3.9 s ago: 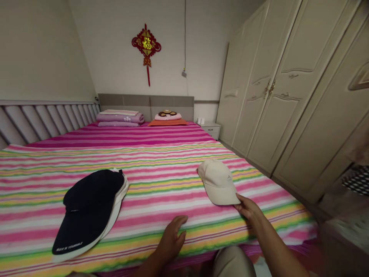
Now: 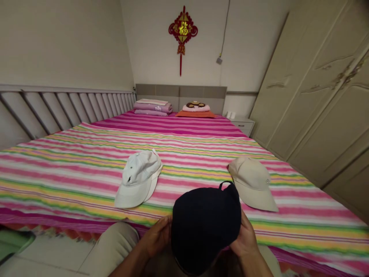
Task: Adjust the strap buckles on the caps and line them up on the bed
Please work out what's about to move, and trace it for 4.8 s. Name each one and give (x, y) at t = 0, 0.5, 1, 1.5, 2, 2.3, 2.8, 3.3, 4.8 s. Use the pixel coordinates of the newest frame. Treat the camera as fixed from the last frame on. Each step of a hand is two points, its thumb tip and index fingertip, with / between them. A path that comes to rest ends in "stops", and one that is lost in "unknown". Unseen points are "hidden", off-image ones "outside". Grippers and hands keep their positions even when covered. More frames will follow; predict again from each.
navy baseball cap: (205, 225) (207, 236) (210, 244) (208, 247) (206, 252) (205, 253) (203, 257) (200, 259) (199, 261)
left hand: (170, 216)/(179, 217) (173, 216)/(179, 209) (176, 213)/(184, 208) (184, 207)/(188, 206) (191, 209)/(194, 207) (192, 203)/(193, 203) (194, 218)/(197, 207) (191, 211)/(195, 205) (192, 217)/(196, 208)
right hand: (235, 204)/(226, 199) (238, 223)/(234, 210) (247, 227)/(237, 216) (242, 233)/(232, 218) (242, 237)/(239, 233) (246, 222)/(240, 224) (233, 214)/(228, 215) (224, 212)/(223, 217) (205, 215)/(208, 227)

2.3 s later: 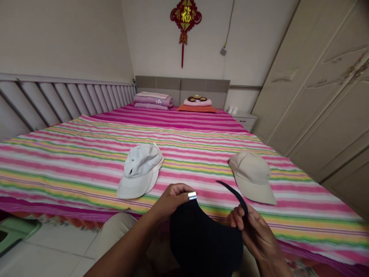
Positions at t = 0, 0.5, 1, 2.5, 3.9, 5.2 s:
navy baseball cap: (205, 242) (204, 245) (201, 247) (200, 248) (199, 252) (198, 251)
left hand: (194, 195)/(195, 195) (196, 209)/(198, 199) (193, 202)/(197, 196) (194, 208)/(198, 199) (199, 210)/(198, 201) (190, 202)/(193, 200)
right hand: (247, 213)/(241, 215) (234, 205)/(229, 206) (226, 204)/(225, 208) (207, 206)/(210, 218) (206, 206)/(208, 217) (201, 212)/(203, 221)

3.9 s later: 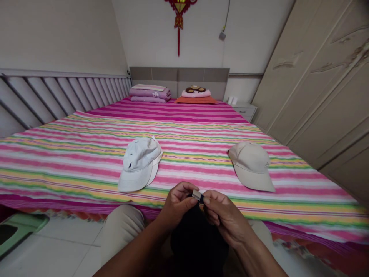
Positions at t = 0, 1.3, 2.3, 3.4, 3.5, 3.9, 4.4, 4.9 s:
left hand: (198, 199)/(197, 191) (189, 192)/(192, 190) (192, 195)/(193, 192) (192, 196)/(193, 193) (194, 199)/(195, 195) (191, 196)/(193, 194) (193, 197)/(193, 193) (185, 184)/(193, 192)
right hand: (205, 196)/(207, 206) (200, 201)/(203, 210) (202, 197)/(207, 205) (200, 197)/(204, 205) (200, 196)/(205, 205) (200, 197)/(200, 210) (199, 197)/(204, 206) (202, 192)/(209, 208)

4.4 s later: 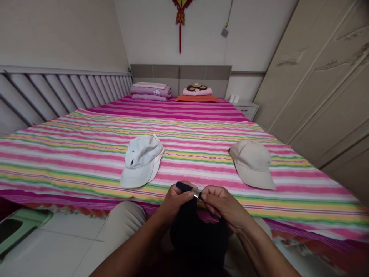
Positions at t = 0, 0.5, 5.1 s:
left hand: (194, 193)/(195, 190) (186, 180)/(195, 189) unknown

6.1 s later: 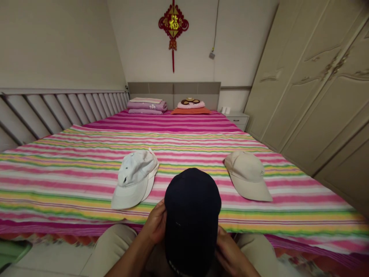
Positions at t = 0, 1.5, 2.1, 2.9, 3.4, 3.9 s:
navy baseball cap: (192, 217) (214, 171) stops
pale blue-white baseball cap: (134, 178) (134, 178) (134, 178) (134, 178) (132, 177) (137, 158)
left hand: (174, 203)/(174, 198) (201, 167)/(204, 170) (200, 192)/(200, 183) (126, 206)/(126, 210) (121, 200)/(118, 197) (130, 196)/(127, 178)
right hand: (204, 237)/(201, 233) (226, 189)/(231, 188) (228, 194)/(232, 199) (197, 234)/(200, 244) unknown

